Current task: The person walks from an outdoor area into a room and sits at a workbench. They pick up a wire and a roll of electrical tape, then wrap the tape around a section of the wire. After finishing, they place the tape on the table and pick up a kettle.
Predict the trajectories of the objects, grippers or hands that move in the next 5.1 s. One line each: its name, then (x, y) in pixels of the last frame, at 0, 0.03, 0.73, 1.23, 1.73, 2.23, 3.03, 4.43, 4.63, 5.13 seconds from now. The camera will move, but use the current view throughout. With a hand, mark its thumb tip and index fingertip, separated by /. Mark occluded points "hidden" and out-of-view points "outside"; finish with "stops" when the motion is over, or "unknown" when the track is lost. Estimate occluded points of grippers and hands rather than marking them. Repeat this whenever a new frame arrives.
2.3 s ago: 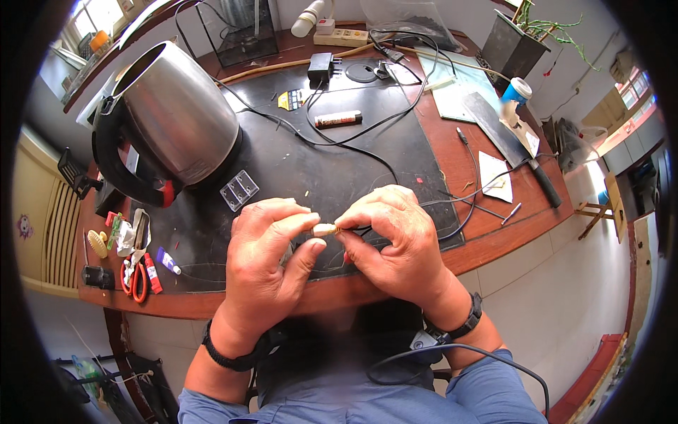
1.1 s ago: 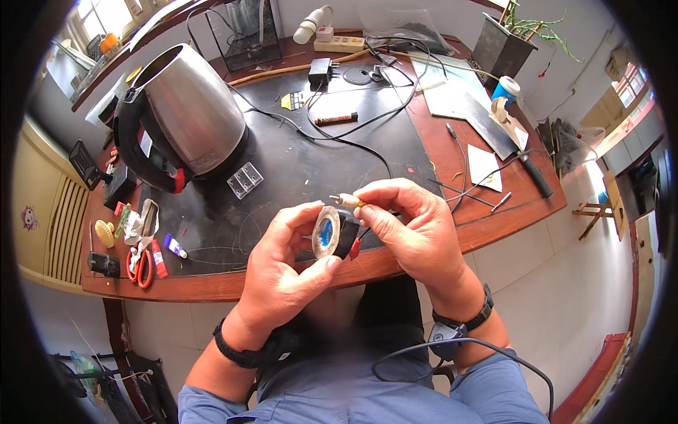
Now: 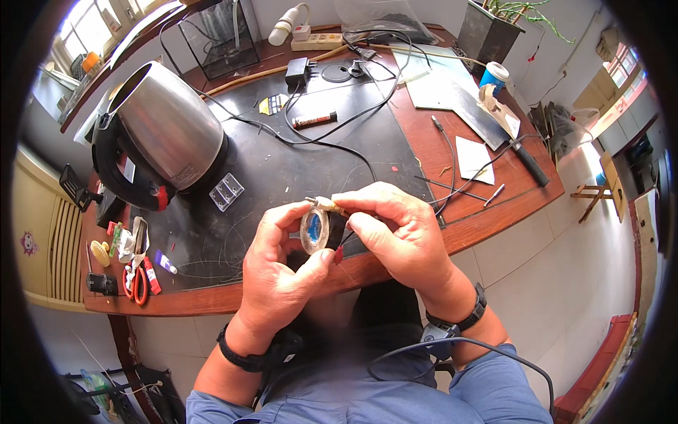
black electrical tape roll: (321, 231) (321, 231) (319, 235) (336, 246) (342, 248) (345, 246) (345, 250) (351, 242) (384, 261) (364, 243)
black cable with white and red plugs: (350, 215) (350, 215) (347, 217) (343, 225) (347, 227) (355, 224) (362, 225) (378, 231) (380, 237) (383, 217)
left hand: (331, 252)/(309, 204) (331, 252)/(309, 204) (330, 253)/(307, 208) (322, 243)/(314, 211) (336, 239)/(330, 224) (336, 235)/(330, 224) (347, 233)/(338, 221) (367, 254)/(365, 213) (362, 252)/(364, 228) (349, 237)/(348, 222)
right hand: (349, 225)/(339, 200) (348, 228)/(339, 201) (347, 223)/(341, 211) (346, 227)/(340, 219) (350, 230)/(348, 225) (357, 229)/(357, 217) (359, 235)/(360, 223) (384, 241)/(380, 228) (386, 247)/(382, 235) (391, 225)/(393, 204)

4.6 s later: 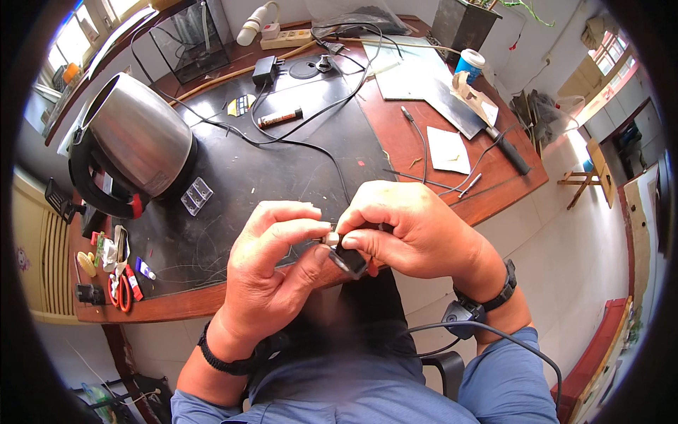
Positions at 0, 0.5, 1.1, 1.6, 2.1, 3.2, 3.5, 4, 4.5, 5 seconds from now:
black electrical tape roll: (349, 260) (328, 242) (336, 233) (346, 247) (419, 261) (411, 262) (393, 251) (401, 233) (496, 194) (539, 143)
black cable with white and red plugs: (343, 235) (347, 214) (364, 228) (390, 236) (451, 226) (450, 220) (437, 207) (447, 186) (508, 157) (523, 139)
left hand: (326, 251)/(324, 227) (313, 236)/(310, 221) (328, 265)/(324, 249) (371, 286)/(378, 275) (418, 281)/(422, 243) (425, 278)/(427, 245) (408, 269)/(417, 237) (400, 240)/(414, 232) (503, 159)/(492, 165) (529, 138)/(538, 127)
right hand: (350, 245)/(346, 233) (355, 222)/(354, 200) (350, 266)/(342, 259) (386, 259)/(372, 252) (452, 250)/(438, 248) (446, 255)/(444, 249) (435, 237)/(435, 236) (439, 224)/(434, 224) (521, 224)/(519, 220) (544, 192)/(542, 188)

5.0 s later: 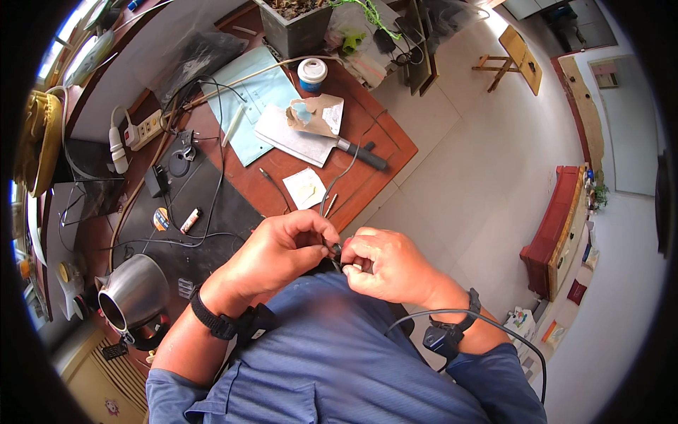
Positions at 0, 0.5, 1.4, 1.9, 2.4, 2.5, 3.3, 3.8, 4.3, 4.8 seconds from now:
black electrical tape roll: (333, 260) (328, 257) (346, 243) (339, 242) (324, 239) (314, 242) (306, 262) (289, 255) (302, 211) (331, 206)
black cable with white and red plugs: (332, 238) (333, 241) (289, 177) (329, 208) (344, 219) (343, 216) (306, 227) (303, 213) (316, 243) (324, 227)
left hand: (329, 252)/(338, 237) (323, 237)/(335, 232) (279, 146)/(281, 156) (317, 242)/(315, 221) (333, 267)/(333, 213) (328, 265)/(328, 221) (303, 246)/(292, 252) (279, 215)/(297, 246) (292, 242)/(302, 229) (315, 254)/(314, 225)
right hand: (348, 270)/(349, 264) (347, 263)/(349, 257) (362, 256)/(363, 253) (358, 251)/(353, 247) (358, 237)/(349, 238) (356, 232)/(348, 233) (323, 242)/(328, 237) (318, 256)/(326, 242) (320, 250)/(323, 240) (343, 233)/(344, 229)

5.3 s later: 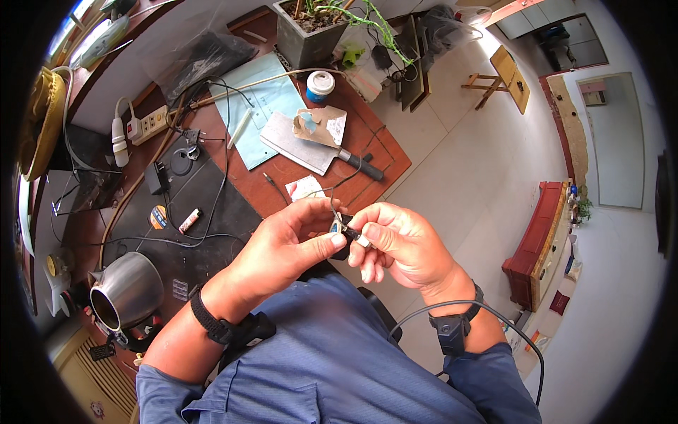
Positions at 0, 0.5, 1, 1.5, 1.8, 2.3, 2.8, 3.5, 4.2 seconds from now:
black electrical tape roll: (338, 235) (319, 244) (311, 248) (310, 250) (310, 250) (316, 250) (318, 260) (322, 262) (336, 269)
black cable with white and red plugs: (337, 215) (328, 221) (320, 215) (321, 223) (321, 222) (319, 216) (317, 220) (316, 216) (320, 222)
left hand: (340, 240)/(340, 206) (331, 249)/(333, 231) (328, 249)/(320, 239) (325, 242)/(323, 232) (323, 241)/(321, 232) (332, 265)/(319, 239) (325, 268)/(322, 245) (328, 244)/(325, 243) (315, 236)/(317, 249)
right hand: (364, 225)/(349, 227) (344, 250)/(341, 238) (342, 234)/(343, 226) (335, 241)/(342, 229) (338, 241)/(337, 235) (336, 236)/(337, 227) (336, 241)/(338, 230) (326, 277)/(324, 226) (333, 292)/(323, 232)

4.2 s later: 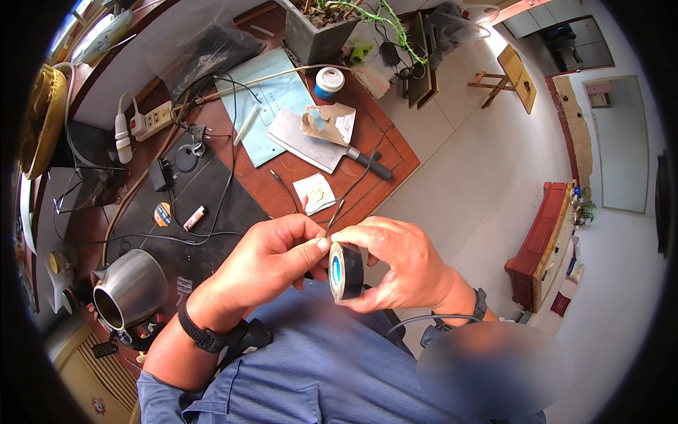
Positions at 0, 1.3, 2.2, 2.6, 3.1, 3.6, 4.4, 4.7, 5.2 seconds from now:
black electrical tape roll: (346, 271) (342, 211) (327, 223) (318, 228) (315, 233) (312, 248) (308, 249) (304, 246) (302, 244)
black cable with white and red plugs: (331, 224) (322, 214) (341, 206) (334, 204) (336, 206) (335, 215) (328, 217) (324, 216) (318, 216)
left hand: (326, 238)/(327, 250) (328, 233)/(320, 236) (346, 248)/(336, 202) (340, 245)/(324, 200) (326, 239)/(331, 221) (324, 246)/(326, 239) (319, 247)/(321, 237) (316, 242)/(315, 237) (315, 238)/(312, 237)
right hand: (343, 294)/(335, 234) (340, 242)/(361, 184) (352, 232)/(354, 224) (349, 228)/(348, 215) (351, 221)/(349, 215) (338, 236)/(342, 230) (328, 240)/(327, 227) (338, 233)/(322, 238) (334, 236)/(326, 243)

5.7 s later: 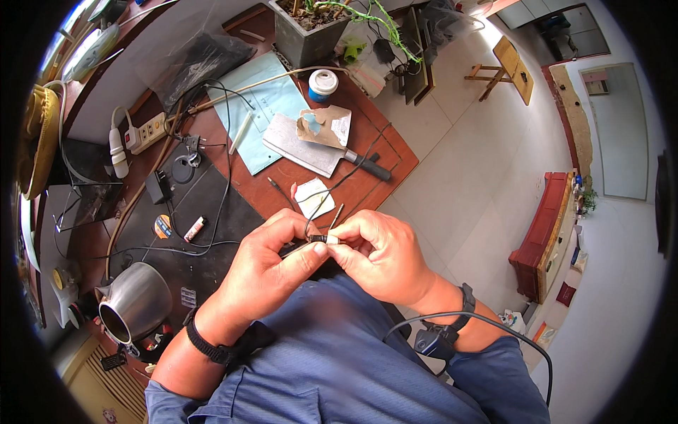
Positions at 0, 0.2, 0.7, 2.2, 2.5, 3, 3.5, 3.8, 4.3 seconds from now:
black electrical tape roll: (301, 252) (301, 252) (298, 251) (304, 256) (306, 250) (350, 220) (379, 225) (376, 232) (347, 255)
black cable with white and red plugs: (308, 224) (308, 224) (305, 224) (313, 216) (317, 219) (309, 230) (356, 212) (360, 216) (351, 226)
left hand: (323, 249)/(315, 245) (326, 247)/(320, 242) (324, 250)/(319, 239) (312, 294)/(309, 229) (313, 287)/(311, 234) (316, 238)/(338, 255) (370, 249)/(378, 191) (375, 263)/(387, 205) (350, 282)/(366, 251)
right hand: (329, 245)/(339, 242) (333, 243)/(338, 238) (331, 239)/(325, 257) (325, 242)/(326, 237) (322, 258)/(326, 251) (351, 250)/(337, 257) (397, 238)/(382, 266) (400, 241)/(386, 269) (390, 245)/(375, 264)

